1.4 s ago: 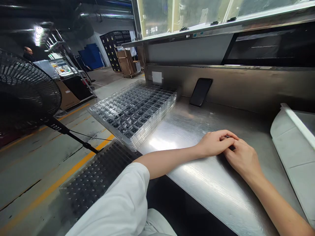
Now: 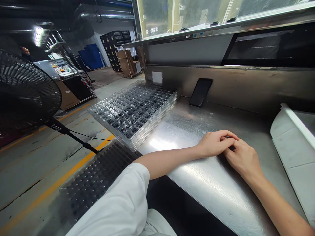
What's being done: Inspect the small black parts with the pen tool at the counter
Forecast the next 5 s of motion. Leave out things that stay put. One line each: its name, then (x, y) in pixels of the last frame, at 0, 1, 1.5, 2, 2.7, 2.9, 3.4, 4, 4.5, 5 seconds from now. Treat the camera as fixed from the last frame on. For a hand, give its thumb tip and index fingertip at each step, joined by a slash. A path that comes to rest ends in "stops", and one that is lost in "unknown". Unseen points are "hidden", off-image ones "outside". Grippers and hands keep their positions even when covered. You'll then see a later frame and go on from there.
right hand: (224, 145)/(221, 145) (223, 144)/(221, 146) (224, 145)/(221, 147) (223, 145)/(221, 146) (223, 144)/(221, 145) (223, 145)/(220, 145) (224, 145)/(221, 146) (224, 145)/(221, 146) (224, 145)/(222, 147) (220, 144)/(213, 142)

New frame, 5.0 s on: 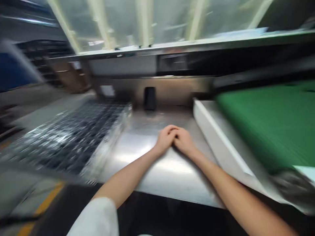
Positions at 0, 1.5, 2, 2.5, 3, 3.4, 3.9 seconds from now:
small black part: hidden (292, 81) (292, 84) (203, 110) hidden hidden hidden
left hand: (177, 132)/(181, 132) (172, 124)/(174, 125) (173, 123)/(174, 125) (173, 119)/(179, 124) (181, 124)/(178, 134) (197, 138)/(193, 138) (198, 139)/(193, 141)
right hand: (172, 137)/(168, 136) (300, 92)/(305, 93) (283, 85)/(285, 86) (209, 113)/(205, 113) (228, 113)/(221, 111) outside outside

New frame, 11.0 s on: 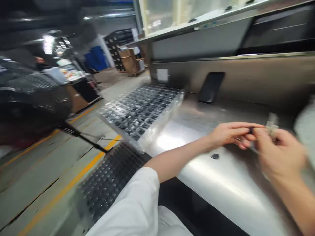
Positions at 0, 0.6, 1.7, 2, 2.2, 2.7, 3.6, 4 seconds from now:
pen-shaped blade tool: (271, 128) (259, 137) (252, 134) (252, 135) (252, 135) (250, 136) (234, 146) (221, 158)
small black part: (252, 130) (242, 122) (245, 122) (245, 122) (244, 122) (243, 122) hidden hidden
left hand: (252, 131)/(264, 130) (244, 121)/(248, 119) (250, 121)/(249, 120) (248, 122)/(249, 120) (248, 121)/(248, 120) (246, 121)/(248, 120) (212, 107)/(211, 110) (216, 111)/(213, 112)
right hand: (249, 125)/(251, 134) (255, 130)/(248, 137) (251, 129)/(251, 141) (250, 130)/(251, 142) (248, 130)/(251, 142) (248, 131)/(252, 142) (224, 143)/(226, 145) (215, 159)/(216, 158)

